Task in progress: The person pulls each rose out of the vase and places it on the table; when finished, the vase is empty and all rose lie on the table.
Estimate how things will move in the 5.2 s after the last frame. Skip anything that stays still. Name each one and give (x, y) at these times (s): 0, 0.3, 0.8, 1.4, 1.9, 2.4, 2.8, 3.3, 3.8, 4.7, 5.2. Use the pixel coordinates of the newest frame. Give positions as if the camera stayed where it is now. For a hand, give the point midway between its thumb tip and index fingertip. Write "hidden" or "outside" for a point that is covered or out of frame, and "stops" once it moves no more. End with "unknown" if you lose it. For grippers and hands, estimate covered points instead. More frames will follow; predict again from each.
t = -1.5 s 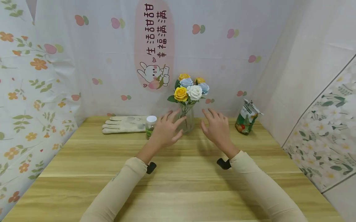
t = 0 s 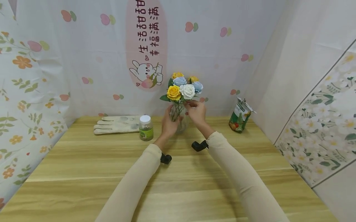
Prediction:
white rose: (187, 96) (184, 96) (187, 93) (203, 81) (207, 87) (206, 85) (211, 82) (226, 79) (250, 75) (237, 104) (227, 113)
right hand: (186, 101) (184, 101) (189, 97) (200, 90) (200, 90) (197, 91) (200, 88) (211, 83) (232, 78) (235, 113) (231, 121)

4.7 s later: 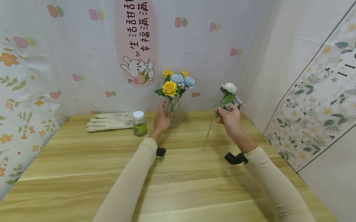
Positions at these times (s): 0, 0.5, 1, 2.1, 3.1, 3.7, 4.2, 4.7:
white rose: (226, 97) (218, 107) (212, 116) (209, 125) (212, 127) (216, 127) (217, 126) (220, 128)
right hand: (224, 106) (221, 115) (219, 122) (216, 130) (220, 134) (224, 135) (226, 135) (229, 138)

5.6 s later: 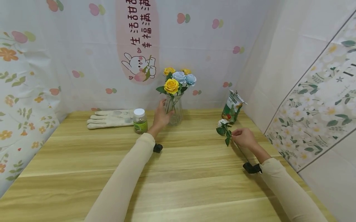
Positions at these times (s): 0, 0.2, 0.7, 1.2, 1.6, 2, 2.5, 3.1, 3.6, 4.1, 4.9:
yellow rose: (172, 89) (172, 89) (172, 89) (172, 89) (172, 89) (169, 89) (171, 89) (177, 86) (186, 76) (194, 69) (215, 66)
right hand: (234, 136) (227, 133) (206, 120) (184, 101) (176, 98) (173, 96) (173, 92) (176, 87) (184, 80) (191, 73) (209, 73)

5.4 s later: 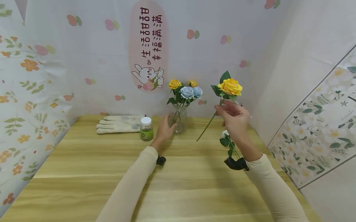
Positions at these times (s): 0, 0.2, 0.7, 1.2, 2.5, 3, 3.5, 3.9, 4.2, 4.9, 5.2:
yellow rose: (225, 96) (223, 101) (224, 114) (220, 125) (216, 135) (218, 134) (221, 126) stops
right hand: (221, 104) (220, 113) (224, 125) (222, 135) (220, 147) (221, 147) (220, 138) (204, 128) (197, 118) (185, 108) (183, 107)

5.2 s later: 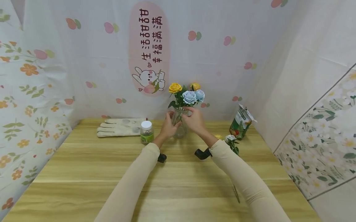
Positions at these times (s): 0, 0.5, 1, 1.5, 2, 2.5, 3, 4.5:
light blue rose: (189, 99) (188, 98) (189, 99) (192, 98) (199, 95) (200, 94) (199, 92) (200, 86)
right hand: (184, 111) (182, 111) (183, 111) (183, 108) (190, 103) (191, 103) (191, 102) (193, 96)

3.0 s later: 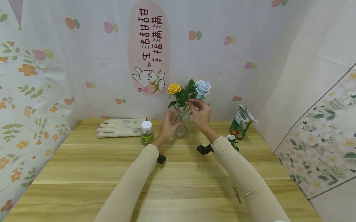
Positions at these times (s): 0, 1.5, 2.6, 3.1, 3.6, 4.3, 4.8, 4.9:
light blue rose: (199, 92) (200, 86) (231, 88) (231, 101) (222, 113) (211, 134) (209, 140) (209, 141)
right hand: (191, 102) (193, 96) (217, 96) (222, 110) (219, 126) (213, 147) (213, 151) (212, 152)

